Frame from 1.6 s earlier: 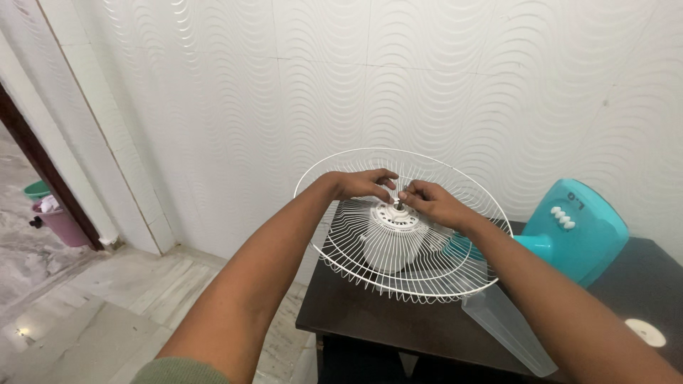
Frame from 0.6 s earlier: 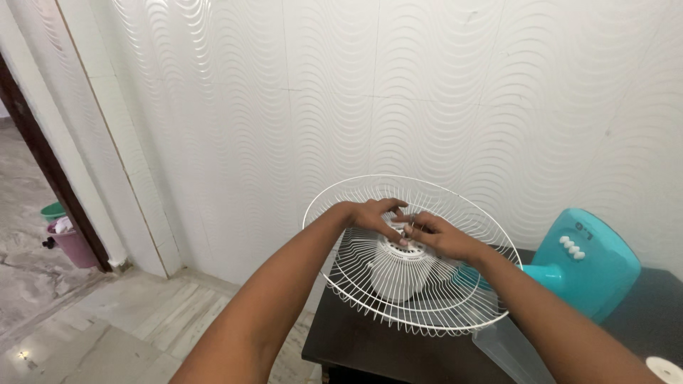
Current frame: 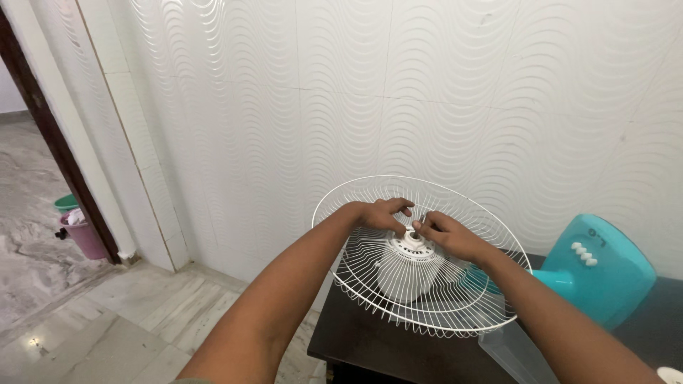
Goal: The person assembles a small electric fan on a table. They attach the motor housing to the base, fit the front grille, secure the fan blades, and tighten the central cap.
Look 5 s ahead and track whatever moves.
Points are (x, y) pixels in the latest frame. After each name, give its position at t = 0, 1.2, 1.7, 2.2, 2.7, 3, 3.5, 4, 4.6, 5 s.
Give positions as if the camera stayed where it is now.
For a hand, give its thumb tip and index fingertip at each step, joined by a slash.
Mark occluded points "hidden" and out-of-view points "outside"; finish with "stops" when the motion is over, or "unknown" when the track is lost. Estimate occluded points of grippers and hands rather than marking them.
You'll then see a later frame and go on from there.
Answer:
left hand: (399, 241)/(411, 204) (398, 250)/(409, 204) (410, 256)/(410, 205) (395, 249)/(402, 197) (412, 259)/(408, 207) (405, 258)/(410, 205) (402, 256)/(406, 198) stops
right hand: (416, 224)/(423, 238) (417, 218)/(415, 232) (414, 223)/(404, 228) (414, 216)/(413, 235) (421, 210)/(418, 233) (424, 207)/(424, 240) (417, 215)/(402, 232) (418, 215)/(404, 232) (420, 211)/(405, 231) (421, 209)/(406, 230)

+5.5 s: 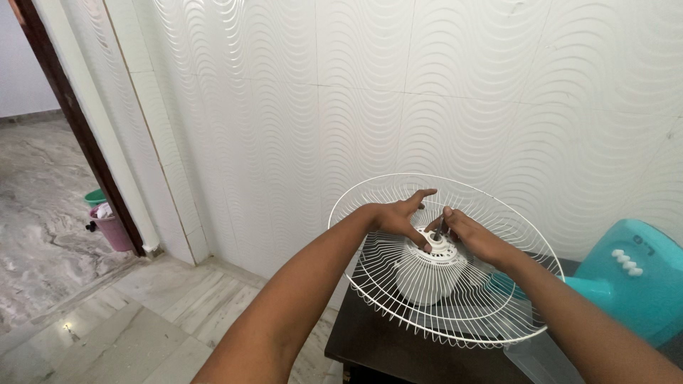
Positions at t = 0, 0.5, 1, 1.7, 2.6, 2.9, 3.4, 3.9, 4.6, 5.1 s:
left hand: (424, 254)/(431, 191) (422, 251)/(435, 188) (437, 248)/(431, 198) (430, 258)/(437, 198) (429, 258)/(437, 196) (428, 258)/(439, 197) (425, 255)/(438, 199) (421, 253)/(432, 193) (422, 252)/(429, 205) (432, 247)/(449, 196)
right hand: (446, 208)/(431, 231) (448, 205)/(442, 236) (452, 203)/(445, 237) (451, 204)/(448, 238) (435, 220)/(422, 234) (437, 219)/(425, 234) (436, 216)/(429, 235) (440, 215)/(428, 230) (433, 214)/(431, 229) (497, 232)/(494, 228)

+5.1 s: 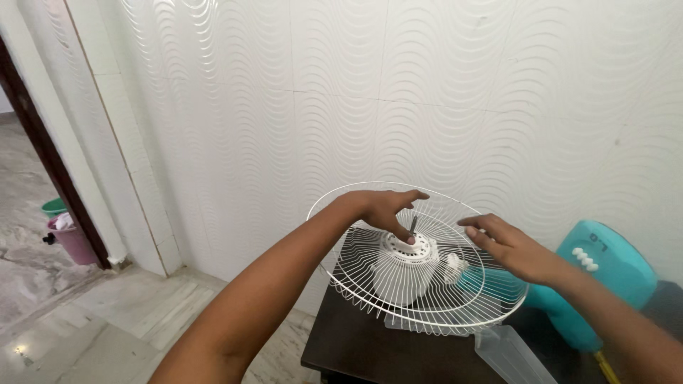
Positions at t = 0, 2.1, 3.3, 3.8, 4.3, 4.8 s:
translucent three-blade fan propeller: (482, 325) (641, 242) (431, 214) (430, 216) (423, 219) (447, 219)
left hand: (408, 245)/(424, 196) (577, 302)/(627, 249) (397, 220)/(420, 203) (395, 230)/(420, 208) (396, 194)/(399, 188) (356, 191)/(343, 181)
right hand: (467, 228)/(465, 225) (635, 307)/(640, 241) (446, 246)/(441, 209) (441, 252)/(437, 214) (439, 256)/(447, 215) (527, 255)/(538, 261)

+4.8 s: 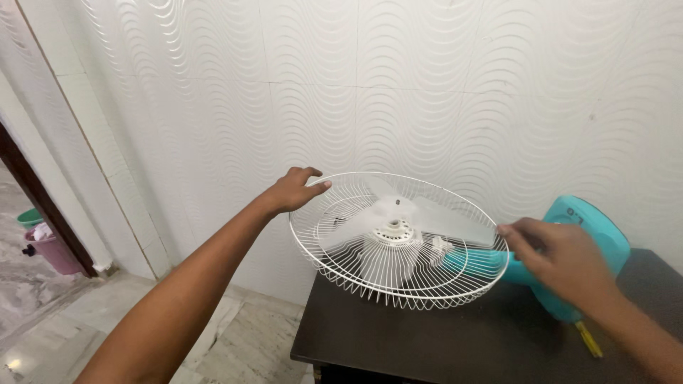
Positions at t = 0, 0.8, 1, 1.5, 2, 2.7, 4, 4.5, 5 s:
translucent three-blade fan propeller: (396, 207) (396, 207) (396, 207) (396, 207) (396, 207) (433, 212) stops
round white blade cap: (637, 333) (635, 329) (614, 335) (647, 293) outside (449, 189) (431, 201) (427, 204) (441, 222)
yellow-handled screwdriver: (588, 339) (588, 339) (588, 339) (641, 318) (655, 329) stops
left hand: (330, 182)/(318, 172) (308, 190)/(308, 181) (310, 191)/(310, 180) (337, 188)/(332, 178) (375, 191)/(373, 168) (426, 235)/(440, 179) (425, 237)/(437, 172) stops
right hand: (502, 230)/(513, 235) (628, 332)/(633, 326) (594, 331)/(610, 336) (638, 334)/(662, 345) outside (456, 179)/(440, 182) (428, 205)/(439, 195) (428, 206)/(427, 196) (420, 202)/(432, 194)

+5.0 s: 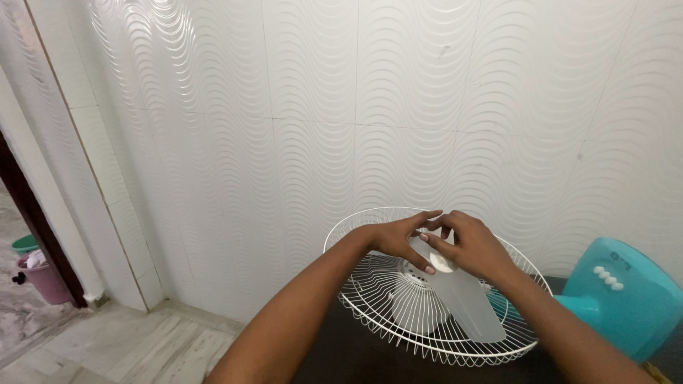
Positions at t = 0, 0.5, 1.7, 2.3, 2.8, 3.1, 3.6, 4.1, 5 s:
round white blade cap: (442, 261) (443, 232) (429, 244) stops
left hand: (426, 276)/(437, 211) (426, 276)/(437, 212) (426, 277)/(447, 227) (425, 276)/(440, 211) (427, 276)/(436, 228) (428, 271)/(434, 234) (422, 266)/(422, 233) (424, 269)/(427, 234) (424, 270)/(431, 228)
right hand: (422, 240)/(433, 233) (451, 224)/(444, 227) (432, 247)/(427, 234) (435, 242)/(434, 235) (435, 242)/(443, 223) (436, 244)/(442, 227) (446, 235)/(437, 225) (434, 241)/(428, 230) (427, 247)/(445, 245)

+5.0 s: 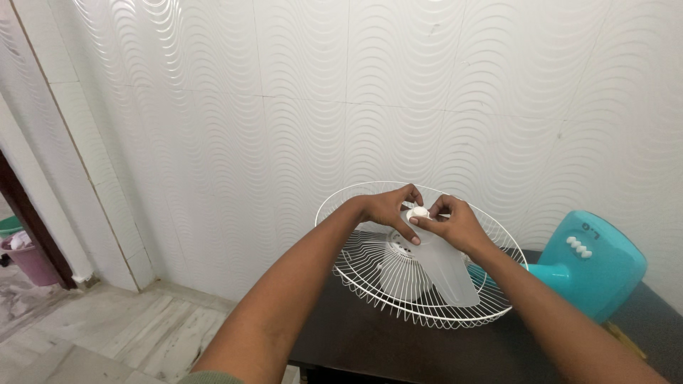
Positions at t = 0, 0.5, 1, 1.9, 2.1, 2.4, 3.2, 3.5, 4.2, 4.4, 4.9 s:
round white blade cap: (417, 214) (419, 215) (418, 215) (419, 215) (416, 214) (416, 215) (424, 251) (422, 250) (429, 198) (425, 200) (414, 207)
right hand: (415, 223)/(432, 220) (430, 217)/(426, 200) (425, 214)/(422, 208) (427, 217)/(421, 198) (425, 218)/(429, 202) (428, 214)/(422, 195) (413, 218)/(417, 208) (403, 270)/(416, 241) (436, 184)/(424, 195) (429, 185)/(424, 197) (413, 208)/(420, 206)

